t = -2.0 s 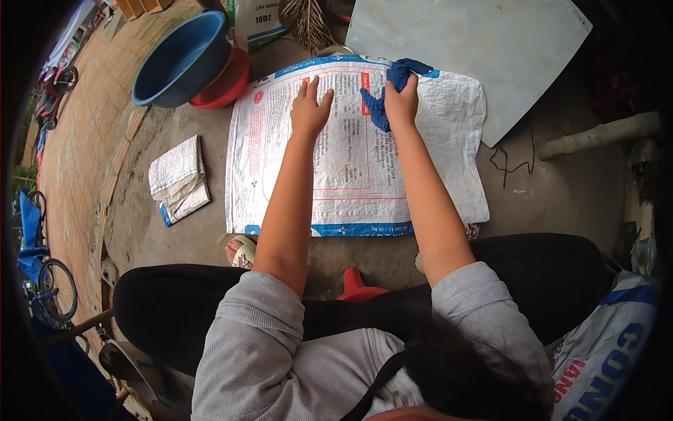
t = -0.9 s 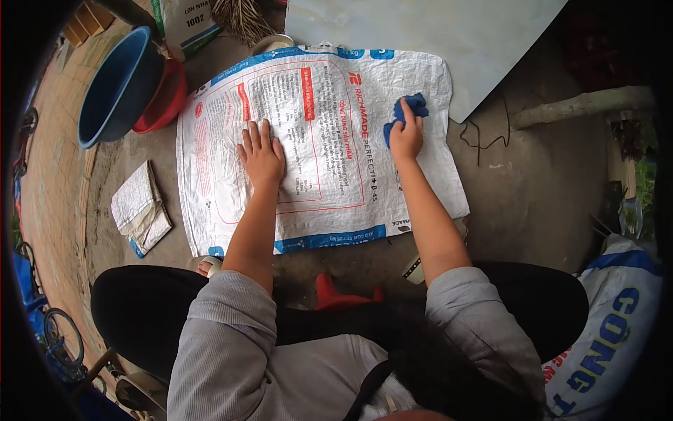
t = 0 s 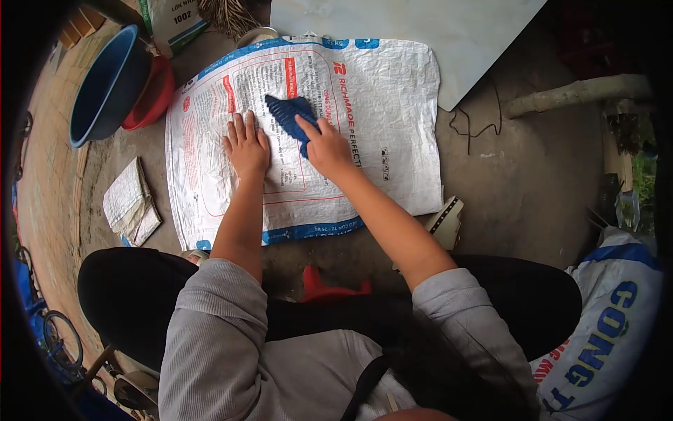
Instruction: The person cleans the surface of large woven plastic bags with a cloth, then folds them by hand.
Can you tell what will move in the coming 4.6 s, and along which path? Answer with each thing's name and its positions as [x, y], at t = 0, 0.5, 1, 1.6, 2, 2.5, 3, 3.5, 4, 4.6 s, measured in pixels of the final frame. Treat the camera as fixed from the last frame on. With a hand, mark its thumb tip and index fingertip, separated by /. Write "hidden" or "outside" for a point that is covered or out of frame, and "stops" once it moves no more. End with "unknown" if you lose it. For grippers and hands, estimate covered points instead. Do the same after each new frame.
blue cleaning cloth: [292, 116] [413, 118] [395, 113] [352, 104] [282, 102] [409, 88] [313, 55] [398, 83] [421, 122] [247, 53]
right hand: [313, 139]/[298, 118] [417, 143]/[412, 123] [394, 96]/[389, 102] [341, 102]/[357, 89] [281, 120]/[270, 104] [404, 96]/[410, 77] [327, 88]/[309, 75] [383, 99]/[392, 74] [413, 154]/[415, 135] [265, 47]/[256, 12]

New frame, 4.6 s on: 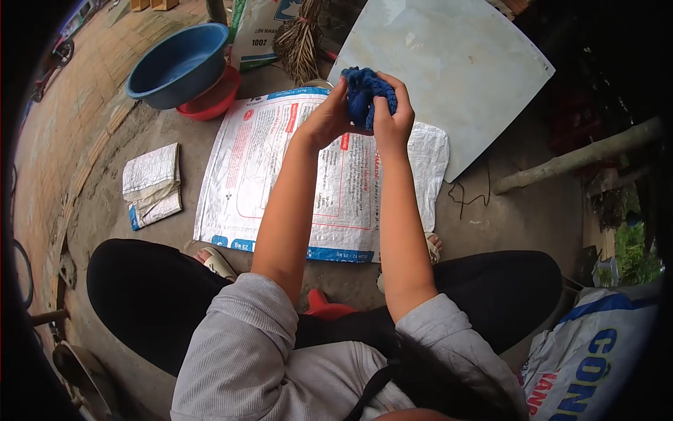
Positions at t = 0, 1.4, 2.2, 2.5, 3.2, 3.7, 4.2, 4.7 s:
blue cleaning cloth: [366, 95] [207, 161] [208, 131] [295, 107] [220, 133] [263, 126] [256, 114] [240, 129]
left hand: [345, 76]/[370, 80] [218, 167]/[209, 166] [215, 142]/[208, 135] [297, 131]/[299, 115] [231, 145]/[224, 139] [261, 142]/[266, 129] [264, 130]/[260, 120] [241, 144]/[242, 133]
right hand: [380, 97]/[380, 74] [310, 169]/[329, 147] stops

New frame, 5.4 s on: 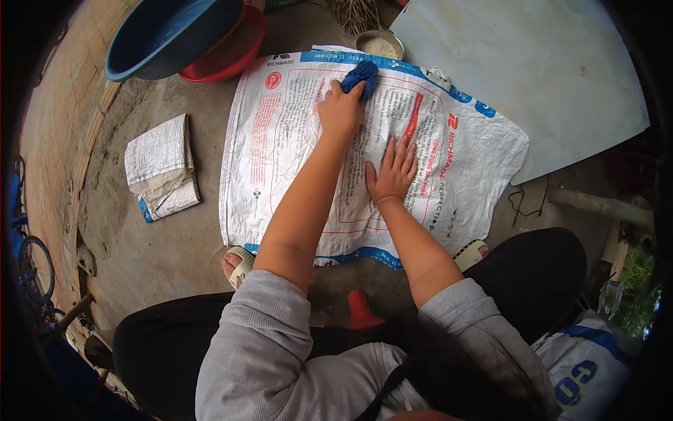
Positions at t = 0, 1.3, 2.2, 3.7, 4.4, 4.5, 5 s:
blue cleaning cloth: [361, 78] [501, 159] [503, 155] [519, 216] [507, 195] [524, 208] [516, 230]
left hand: [354, 102]/[363, 84] [420, 106]/[406, 86] unknown
right hand: [368, 162]/[394, 139] [491, 137]/[503, 139] [487, 158]/[506, 147] [510, 216]/[522, 211] [494, 199]/[500, 185] [511, 207]/[521, 197] [432, 189]/[448, 167]

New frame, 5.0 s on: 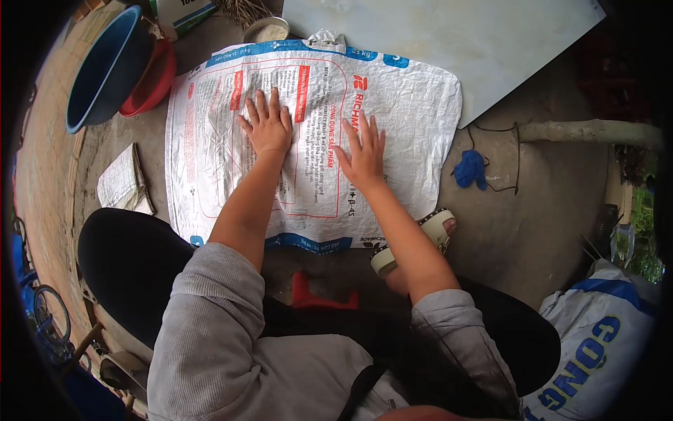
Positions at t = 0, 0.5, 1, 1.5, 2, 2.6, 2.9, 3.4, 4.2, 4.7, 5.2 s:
white woven Richmade bag with pig print: [313, 145] [313, 145] [265, 138] [211, 19] [197, 8] [270, 12] [294, 5] [264, 12] [209, 22] [237, 95] [307, 137]
left hand: [284, 110]/[274, 90] [284, 135]/[283, 106] [276, 233]/[273, 153] [34, 165]/[43, 129] unknown
right hand: [334, 149]/[344, 121] [321, 243]/[292, 217] [300, 164]/[281, 163] unknown

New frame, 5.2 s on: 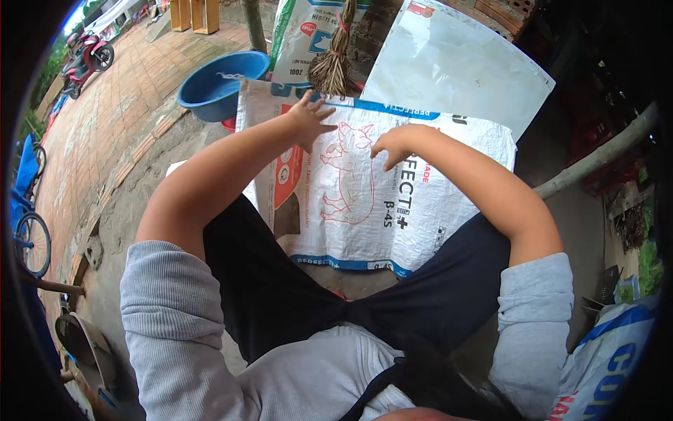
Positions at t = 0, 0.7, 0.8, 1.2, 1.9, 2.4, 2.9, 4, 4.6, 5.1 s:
white woven Richmade bag with pig print: [368, 181] [363, 188] [365, 187] [347, 161] [387, 173] [404, 171] [401, 168] [377, 206] [378, 196] [378, 196]
crumpled folded white woven bag with blue S label: hidden hidden hidden hidden [332, 173] [344, 168] [362, 175] [243, 72] [338, 62] [363, 139]
left hand: [308, 155]/[336, 128] [302, 175]/[281, 164] [284, 171]/[263, 174] [312, 136]/[302, 133] [293, 159]/[278, 163] [322, 172]/[323, 176] [345, 191]/[337, 175] [204, 96]/[197, 85] [277, 79]/[288, 72] [304, 143]/[304, 139]
right hand: [387, 174]/[373, 157] [329, 218]/[326, 188] [333, 208]/[330, 181] [340, 142]/[359, 116] [423, 130]/[422, 128] [438, 127]/[438, 124] [413, 122]/[415, 118] [316, 164]/[317, 161] [356, 140]/[341, 135] [466, 137]/[451, 123]

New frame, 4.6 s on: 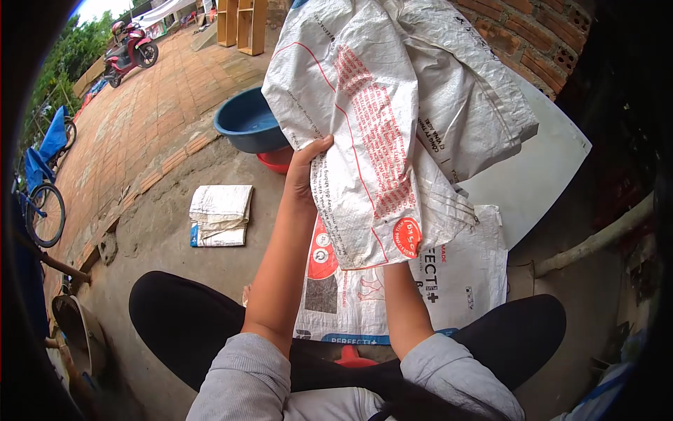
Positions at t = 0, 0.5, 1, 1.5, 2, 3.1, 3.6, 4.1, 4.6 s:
white woven Richmade bag with pig print: [421, 284] [421, 284] [421, 284] [421, 284] [421, 284] [421, 284] [396, 263] [373, 266] [378, 263]
crumpled folded white woven bag with blue S label: [389, 121] [427, 228] [396, 266] [368, 256] [369, 251] [415, 253] [408, 246] [381, 244] [381, 244]
left hand: [326, 139]/[338, 130] [343, 202]/[343, 195] [321, 264]/[313, 267] [327, 265]/[301, 251] [348, 247]/[328, 225] [373, 250]/[355, 253] [304, 247]/[283, 247] [331, 211]/[330, 200] [382, 236]/[363, 234]
right hand: [394, 200]/[378, 192] [505, 210]/[491, 194] [446, 230]/[435, 233] [351, 261]/[353, 252] [346, 262]/[351, 254] [393, 266]/[400, 266] [381, 262]/[395, 244] [361, 252]/[378, 232] [372, 230]/[365, 236]

